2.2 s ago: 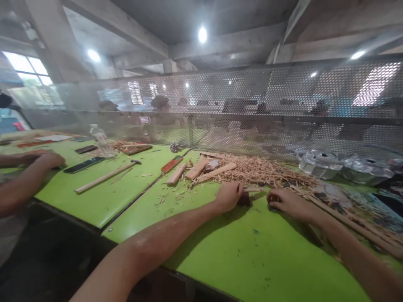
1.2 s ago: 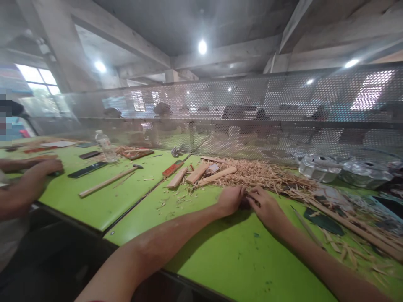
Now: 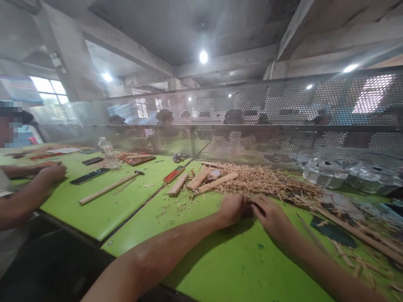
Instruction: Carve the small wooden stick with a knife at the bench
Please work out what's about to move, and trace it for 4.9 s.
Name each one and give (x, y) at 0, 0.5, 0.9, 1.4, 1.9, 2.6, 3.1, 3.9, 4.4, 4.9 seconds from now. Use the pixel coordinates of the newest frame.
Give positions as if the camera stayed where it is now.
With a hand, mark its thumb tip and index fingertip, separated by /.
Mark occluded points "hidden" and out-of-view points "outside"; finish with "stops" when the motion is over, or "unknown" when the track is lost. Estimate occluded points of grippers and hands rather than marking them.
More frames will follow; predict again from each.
small wooden stick with a dark end: (248, 201) (251, 202) (251, 203) (254, 205) (253, 205) (255, 206) (259, 202) (256, 198) (252, 198) (253, 199)
left hand: (246, 201)/(244, 207) (247, 201)/(245, 208) (245, 200)/(244, 209) (244, 199)/(243, 208) (243, 198)/(243, 208) (244, 199)/(243, 208) (242, 192)/(241, 205) (255, 212)/(252, 210) (259, 204)/(244, 214) (257, 206)/(250, 215)
right hand: (254, 203)/(246, 205) (256, 203)/(253, 210) (256, 205)/(252, 210) (259, 203)/(259, 212) (257, 204)/(255, 213) (258, 206)/(259, 215) (270, 192)/(273, 202) (266, 186)/(270, 190) (265, 188)/(263, 192) (261, 194)/(253, 195)

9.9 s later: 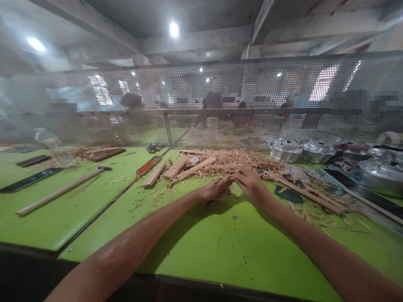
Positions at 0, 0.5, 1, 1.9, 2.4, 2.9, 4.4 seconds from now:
right hand: (232, 176)/(228, 181) (234, 175)/(230, 181) (236, 175)/(232, 182) (237, 173)/(235, 182) (240, 174)/(238, 183) (243, 176)/(237, 180) (239, 176)/(235, 181)

